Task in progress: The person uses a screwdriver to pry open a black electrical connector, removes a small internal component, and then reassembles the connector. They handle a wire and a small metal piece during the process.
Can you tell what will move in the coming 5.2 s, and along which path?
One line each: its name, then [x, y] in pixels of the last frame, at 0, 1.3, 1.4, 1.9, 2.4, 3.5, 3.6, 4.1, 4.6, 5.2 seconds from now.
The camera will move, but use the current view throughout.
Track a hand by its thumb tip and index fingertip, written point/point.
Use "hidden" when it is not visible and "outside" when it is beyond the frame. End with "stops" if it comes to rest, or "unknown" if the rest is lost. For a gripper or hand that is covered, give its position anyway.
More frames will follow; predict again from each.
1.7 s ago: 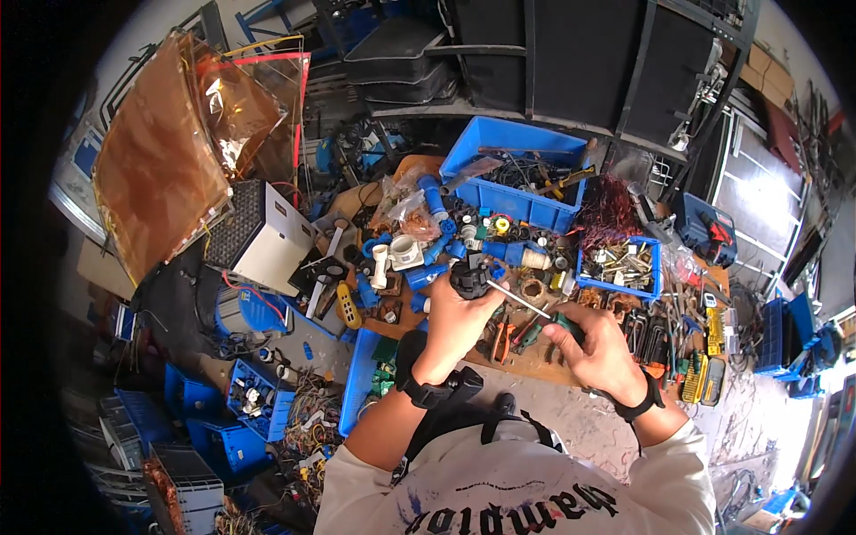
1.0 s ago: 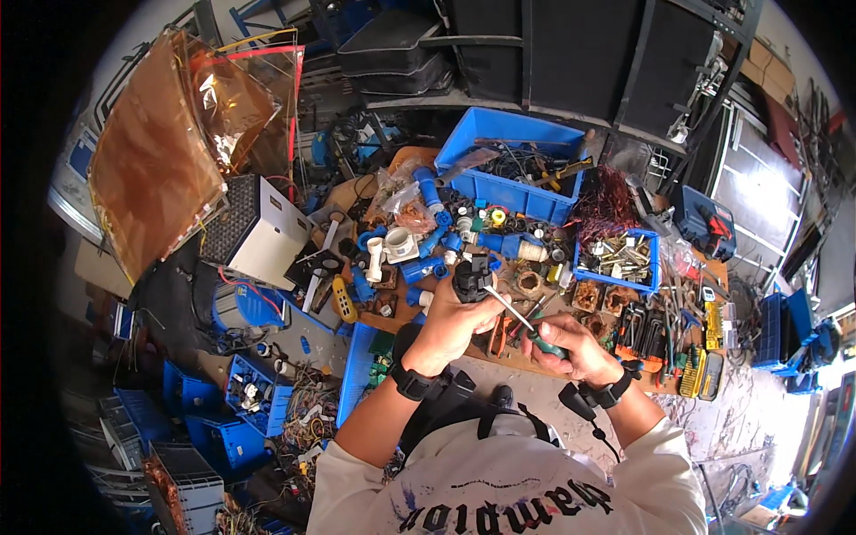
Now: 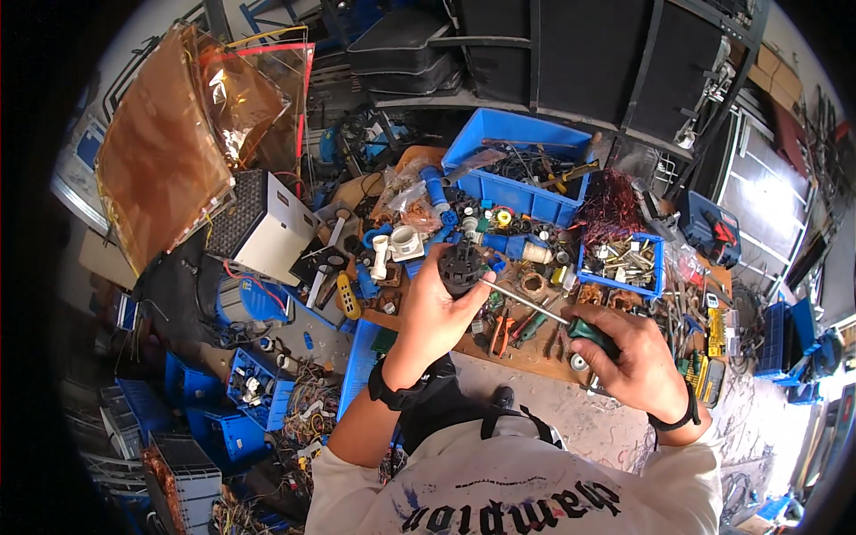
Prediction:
black cylindrical electrical connector: [461, 267] [454, 262] [457, 264] [461, 276] [449, 259] [452, 246] [452, 250] [450, 254] stops
long screwdriver with green and black handle: [554, 317] [525, 310] [528, 309] [535, 306] [521, 310] [518, 296] [518, 304] [517, 311] [513, 293] [505, 313]
left hand: [490, 277]/[473, 258] [477, 269]/[465, 252] [481, 275]/[464, 252] [491, 302]/[481, 287] [478, 266]/[464, 258] [472, 255]/[460, 241] [470, 259]/[459, 244] [472, 259]/[462, 251] [467, 259]/[461, 247] [475, 254]/[466, 254]
right hand: [579, 346]/[576, 313] [542, 332]/[532, 315] [545, 331]/[533, 319] [557, 330]/[548, 306] [535, 334]/[528, 318] [530, 325]/[539, 299] [525, 333]/[529, 309] [534, 313]/[509, 332] [526, 311]/[530, 302] [525, 313]/[511, 335]

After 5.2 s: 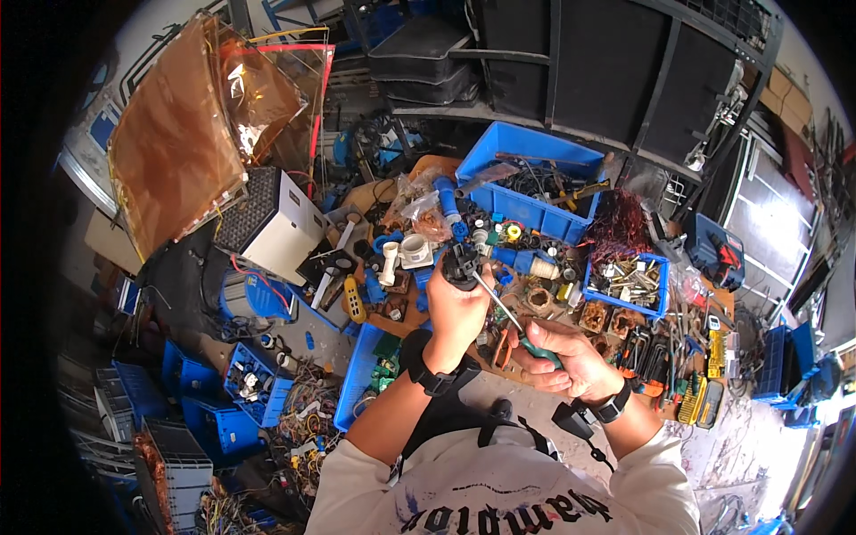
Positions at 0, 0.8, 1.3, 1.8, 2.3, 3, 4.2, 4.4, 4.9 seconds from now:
black cylindrical electrical connector: [461, 266] [465, 272] [468, 285] [466, 281] [455, 263] [457, 271] [448, 264] stops
long screwdriver with green and black handle: [516, 324] [530, 297] [535, 287] [529, 291] [545, 304] [535, 308] [542, 306] [549, 298] [536, 300]
left hand: [489, 266]/[480, 265] [480, 285]/[468, 267] [480, 299]/[475, 287] [489, 290]/[483, 285] [476, 279]/[467, 264] [483, 287]/[478, 275] [480, 277]/[478, 265] [480, 279]/[477, 267] [475, 272]/[468, 265]
right hand: [536, 325]/[521, 345] [543, 320]/[549, 302] [554, 303]/[555, 289] [543, 313]/[548, 294] [563, 335]/[564, 317] [561, 338]/[562, 313] [568, 343]/[575, 317] [584, 336]/[586, 307] [567, 340]/[579, 314]

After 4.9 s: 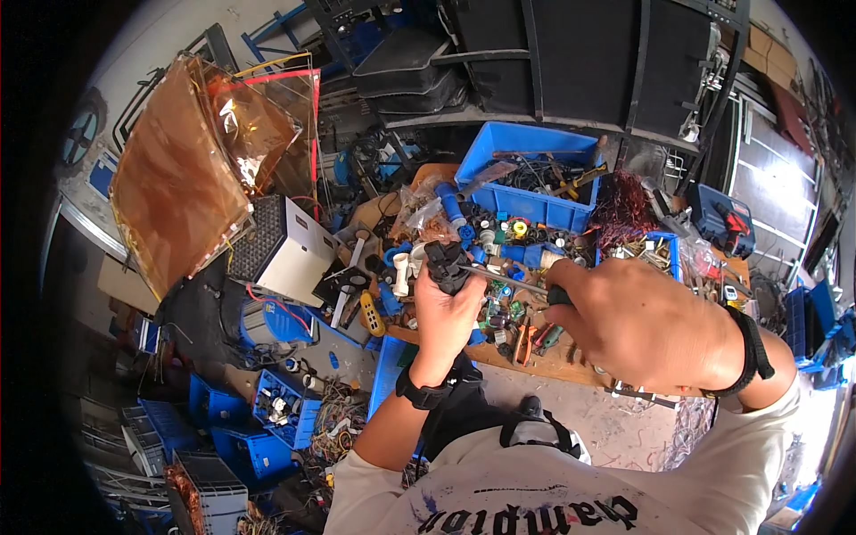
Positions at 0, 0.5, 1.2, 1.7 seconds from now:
long screwdriver with green and black handle: [534, 289] [520, 293] [510, 292] [506, 293]
right hand: [569, 324]/[579, 297] [549, 326]/[550, 292] [534, 324]/[539, 295] [512, 308]/[507, 308]

